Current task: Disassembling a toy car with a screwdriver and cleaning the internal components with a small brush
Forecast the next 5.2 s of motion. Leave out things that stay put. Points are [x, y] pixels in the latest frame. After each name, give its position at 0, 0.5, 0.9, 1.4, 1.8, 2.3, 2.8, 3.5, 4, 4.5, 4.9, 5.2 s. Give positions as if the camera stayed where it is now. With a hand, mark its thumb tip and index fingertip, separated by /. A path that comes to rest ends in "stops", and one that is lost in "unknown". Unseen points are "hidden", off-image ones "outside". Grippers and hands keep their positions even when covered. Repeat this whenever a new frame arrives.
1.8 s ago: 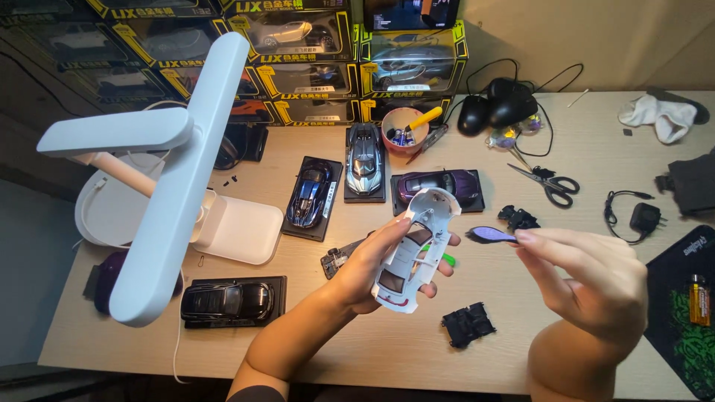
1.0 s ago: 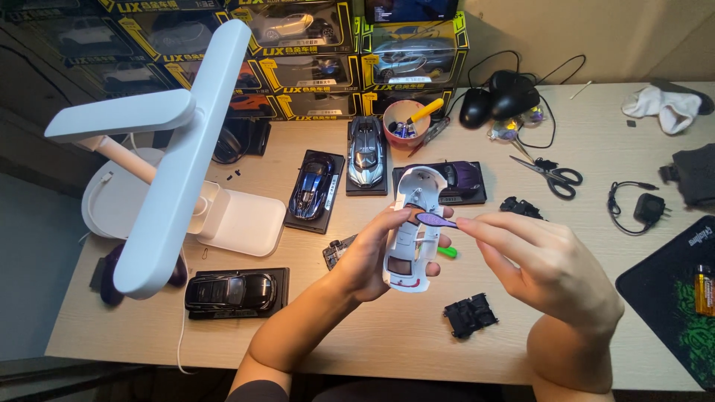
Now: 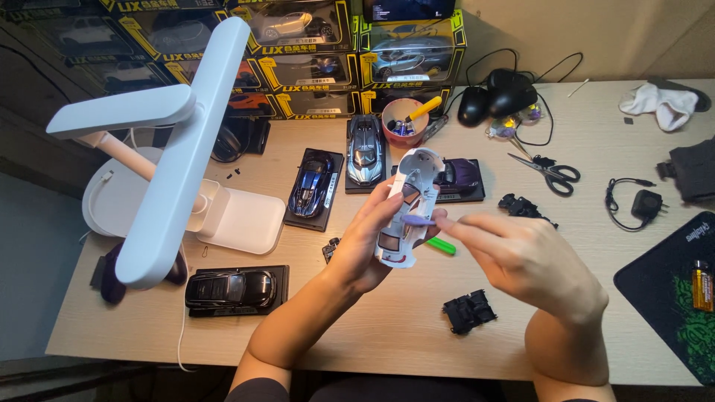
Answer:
white toy car body shell: [409, 208] [410, 207] [407, 205] [402, 200] [403, 200] [404, 201] [402, 201] stops
small purple brush: [422, 221] [421, 221] [411, 238] [412, 237] [413, 241] [414, 238] [417, 238] [417, 229] [424, 221] [414, 237] stops
left hand: [404, 195]/[416, 178] [406, 195]/[421, 180] [403, 192]/[417, 174] [393, 186]/[408, 177] [395, 187]/[407, 181] [397, 189]/[412, 185] [395, 187]/[412, 182] [391, 186]/[406, 172] [394, 186]/[407, 177] [393, 187]/[406, 178] stops
right hand: [468, 240]/[438, 222] [470, 239]/[435, 226] [466, 253]/[426, 238] [465, 251]/[426, 238] [463, 252]/[428, 240] [465, 256]/[428, 237] [465, 253]/[433, 238] [464, 248]/[431, 230] [466, 243]/[442, 223] [460, 256]/[428, 237] stops

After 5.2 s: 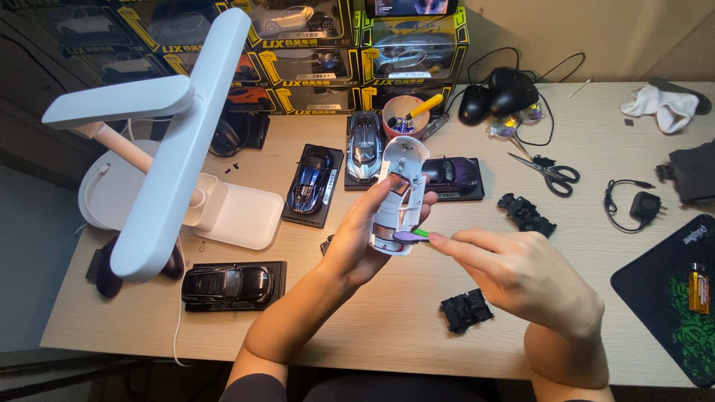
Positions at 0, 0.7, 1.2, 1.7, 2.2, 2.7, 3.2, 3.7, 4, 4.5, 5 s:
small purple brush: [417, 237] [417, 212] [415, 209] [418, 212] [419, 215] [412, 229] [418, 212] [416, 211] [408, 228] [408, 231] [414, 218]
left hand: [389, 182]/[419, 178] [370, 170]/[414, 164] [383, 183]/[410, 173] [397, 194]/[416, 178] [395, 190]/[416, 177] [388, 184]/[408, 172] [396, 190]/[412, 177] [385, 179]/[401, 163] [381, 180]/[398, 163] [384, 183]/[400, 165] [391, 182]/[405, 168]
right hand: [464, 255]/[432, 237] [453, 241]/[441, 216] [449, 235]/[437, 212] [448, 239]/[432, 218] [457, 238]/[437, 220] [451, 252]/[433, 233] [458, 238]/[433, 217] [448, 236]/[431, 226] [439, 251]/[420, 246] [440, 252]/[424, 249] [447, 241]/[431, 232]

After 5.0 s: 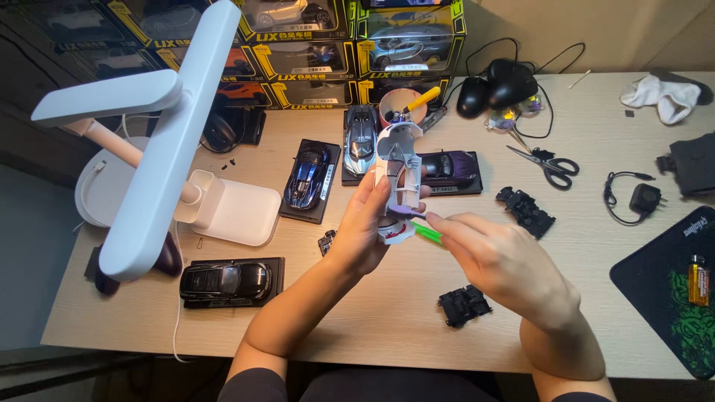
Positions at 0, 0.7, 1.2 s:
small purple brush: [411, 212] [412, 214] [405, 225]
right hand: [444, 236]/[428, 227] [440, 238]/[426, 228] [442, 252]/[423, 231]

